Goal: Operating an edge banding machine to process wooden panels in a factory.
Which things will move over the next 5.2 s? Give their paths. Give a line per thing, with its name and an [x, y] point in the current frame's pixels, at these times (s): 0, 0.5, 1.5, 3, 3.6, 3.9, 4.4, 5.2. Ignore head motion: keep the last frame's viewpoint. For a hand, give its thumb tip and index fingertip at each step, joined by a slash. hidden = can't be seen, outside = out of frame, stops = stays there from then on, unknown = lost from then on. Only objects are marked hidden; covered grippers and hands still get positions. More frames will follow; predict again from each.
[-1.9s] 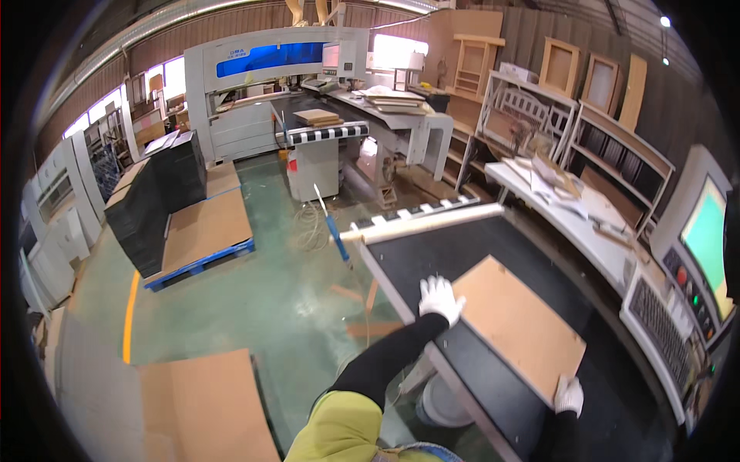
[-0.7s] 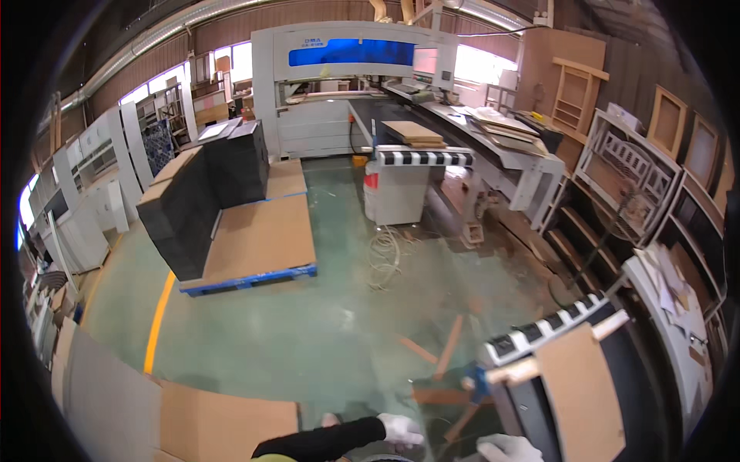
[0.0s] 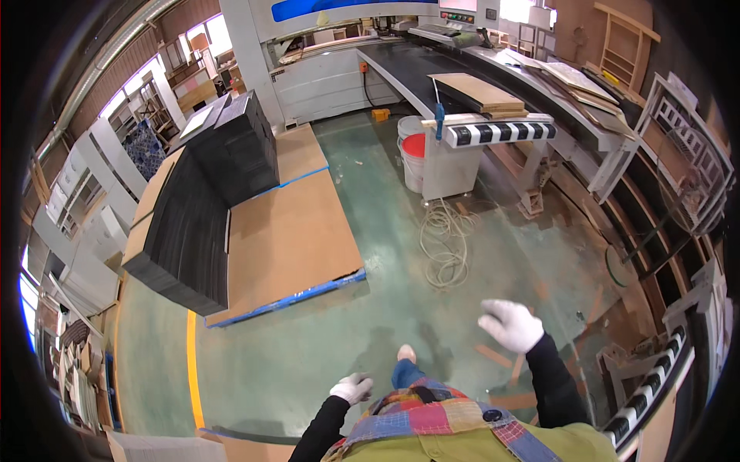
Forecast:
blue air blow gun: [439, 118] [439, 118] [498, 130] hidden [420, 86] [500, 100] [471, 111] hidden
left hand: [368, 383]/[368, 386] [306, 362]/[302, 367] [366, 206]/[362, 210] [362, 166]/[359, 169] [372, 178]/[369, 181] [375, 187]/[373, 191] [368, 176]/[365, 178] [360, 138]/[360, 142]
right hand: [486, 318]/[488, 305] [438, 144]/[455, 132] [491, 140]/[499, 145] [437, 99]/[434, 99] [433, 115]/[434, 120] [506, 120]/[496, 127] [470, 139]/[475, 137] [385, 69]/[386, 74]

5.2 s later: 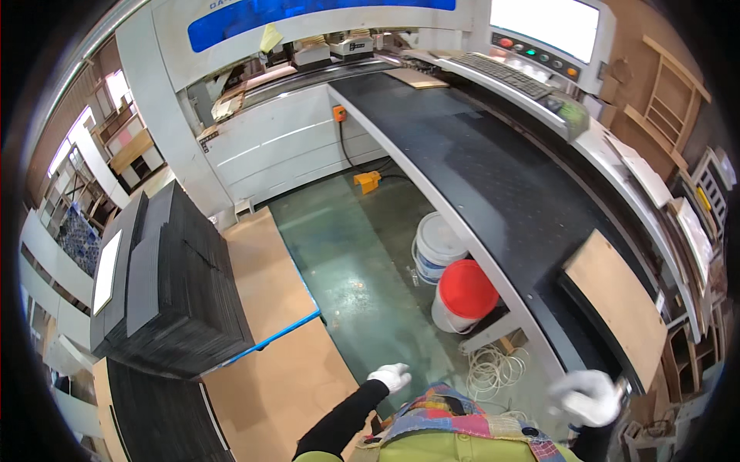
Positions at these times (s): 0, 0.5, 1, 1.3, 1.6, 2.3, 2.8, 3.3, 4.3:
tan wooden panel with hinge holes: [416, 77] [416, 77] [416, 77] [416, 77] [416, 77] [411, 83] [434, 125] [499, 187] hidden
left hand: [410, 377]/[404, 367] [345, 260]/[341, 260] [311, 159]/[307, 148] [335, 101]/[335, 90] [370, 84]/[365, 79] [383, 84]/[383, 78] [380, 122]/[400, 117] [409, 149]/[429, 146] [209, 205]/[205, 217]
right hand: [562, 400]/[554, 398] [392, 199]/[396, 199] [340, 124]/[344, 126] [392, 94]/[400, 99] [427, 92]/[435, 99] [419, 98]/[427, 103] [411, 130]/[425, 137] [474, 190]/[488, 203] [236, 152]/[233, 153]

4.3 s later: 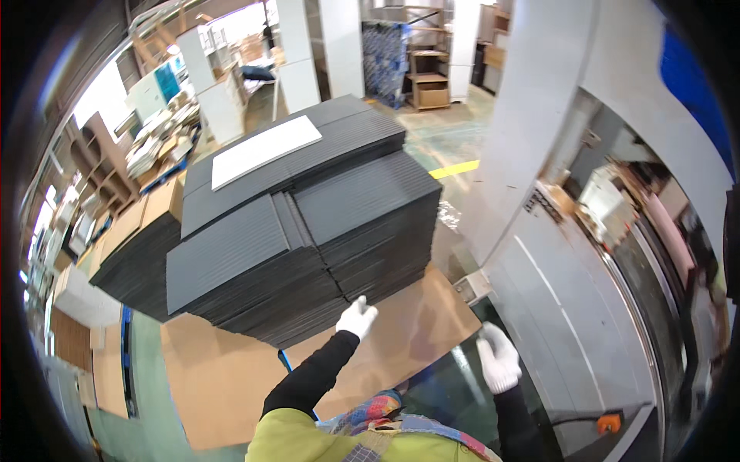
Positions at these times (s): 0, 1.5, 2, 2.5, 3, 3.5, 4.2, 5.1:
tan panel with dark ribbed face: [364, 194] [485, 260] [560, 371] [646, 450] hidden hidden hidden hidden
left hand: [376, 310]/[364, 300] [416, 240]/[427, 243] [510, 329]/[503, 342] [627, 419]/[621, 432] [652, 460]/[650, 461] unknown
right hand: [483, 343]/[488, 329] [517, 320]/[509, 288] [542, 405]/[547, 401] outside unknown

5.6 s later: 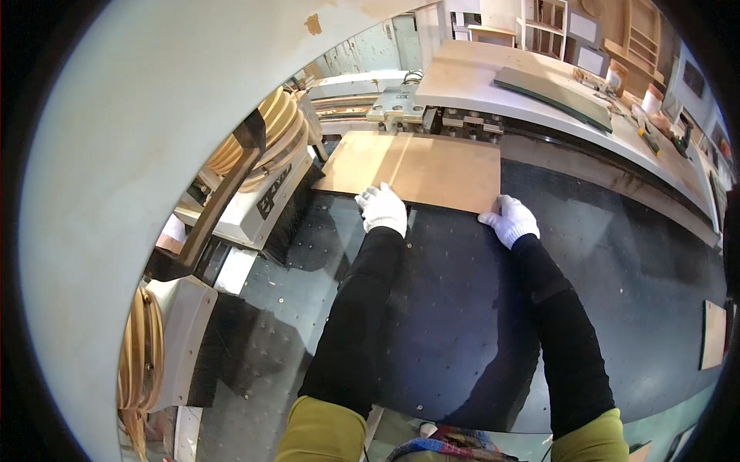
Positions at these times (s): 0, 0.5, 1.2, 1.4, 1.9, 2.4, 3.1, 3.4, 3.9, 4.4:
tan panel with dark ribbed face: [414, 170] [412, 169] [411, 171] [413, 169] [429, 170] [429, 170] hidden hidden hidden hidden
left hand: [387, 194]/[380, 190] [386, 196]/[380, 190] [390, 195]/[384, 192] [409, 212]/[391, 197] [502, 398]/[518, 355] [678, 362]/[684, 336] [705, 351]/[712, 330] unknown
right hand: [482, 218]/[498, 208] [482, 217]/[499, 210] [482, 218]/[498, 209] [482, 218]/[501, 209] [507, 295]/[516, 264] [689, 389]/[693, 379] unknown

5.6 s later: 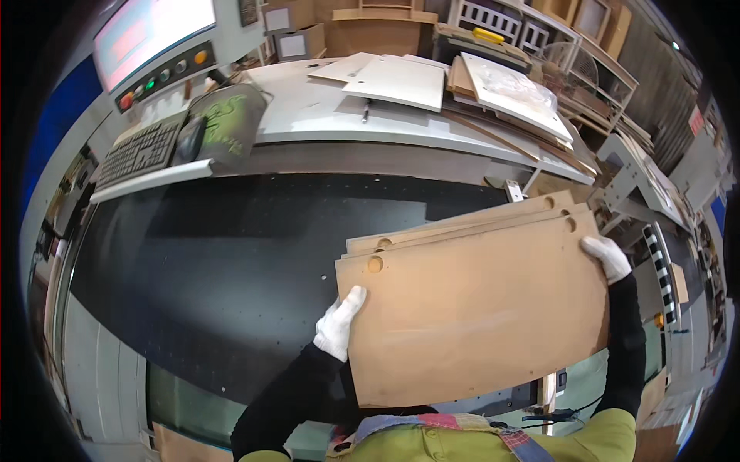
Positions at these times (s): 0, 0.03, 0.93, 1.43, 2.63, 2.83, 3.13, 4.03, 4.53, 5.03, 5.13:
tan wooden panel with hinge holes: [476, 312] [476, 310] [337, 351] [346, 370] [294, 306] [269, 315] [250, 422] outside outside outside outside
stack of tan dark-edged panels: [474, 300] [474, 298] [323, 309] [332, 330] [283, 308] [259, 324] [248, 427] outside outside outside outside
left hand: [358, 292]/[369, 290] [354, 292]/[366, 289] [212, 383]/[184, 317] [221, 409]/[187, 336] [229, 376]/[198, 309] [214, 386]/[196, 346] outside outside outside outside outside
right hand: [584, 243]/[574, 241] [589, 240]/[578, 234] [500, 326]/[508, 276] [506, 333]/[515, 304] [323, 281]/[326, 278] [283, 301]/[289, 301] [230, 356]/[241, 355] outside outside outside outside

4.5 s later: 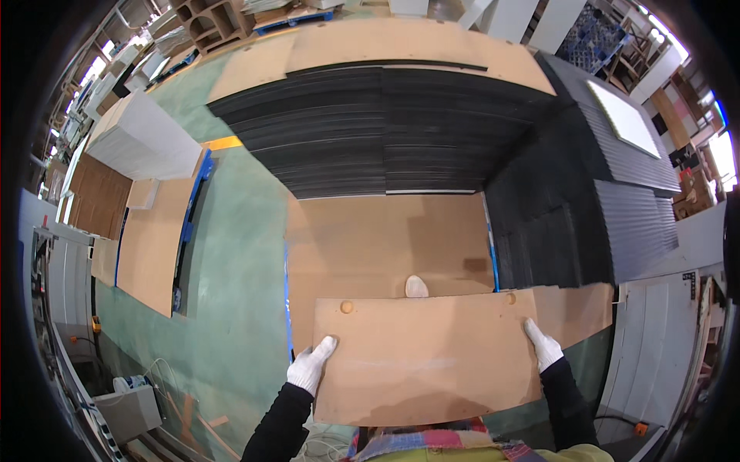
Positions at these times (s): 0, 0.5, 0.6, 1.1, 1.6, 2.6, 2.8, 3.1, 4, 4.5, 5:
tan wooden panel with hinge holes: [425, 358] [430, 259] [430, 254] [433, 225] [432, 223] [431, 224] [433, 224] [432, 222] [433, 223] [432, 218] [435, 213]
stack of tan dark-edged panels: [425, 359] [430, 259] [430, 254] [433, 225] [432, 224] [431, 225] [433, 224] [432, 222] [433, 223] [431, 219] [432, 215]
left hand: [330, 339]/[331, 345] [374, 241]/[365, 252] [375, 237]/[368, 248] [383, 215]/[381, 223] [386, 212]/[385, 218] [390, 212]/[379, 223] [378, 230]/[378, 241] [392, 236]/[394, 240] [388, 228]/[380, 233] [401, 226]/[385, 232] [402, 223]/[386, 226]
right hand: [532, 321]/[521, 330] [494, 245]/[490, 254] [489, 246]/[487, 248] [480, 212]/[477, 218] [477, 215]/[482, 220] [490, 240]/[483, 245] [479, 240]/[471, 241] [479, 236]/[468, 234] [487, 226]/[490, 236] [490, 221]/[487, 228] [495, 217]/[495, 226]

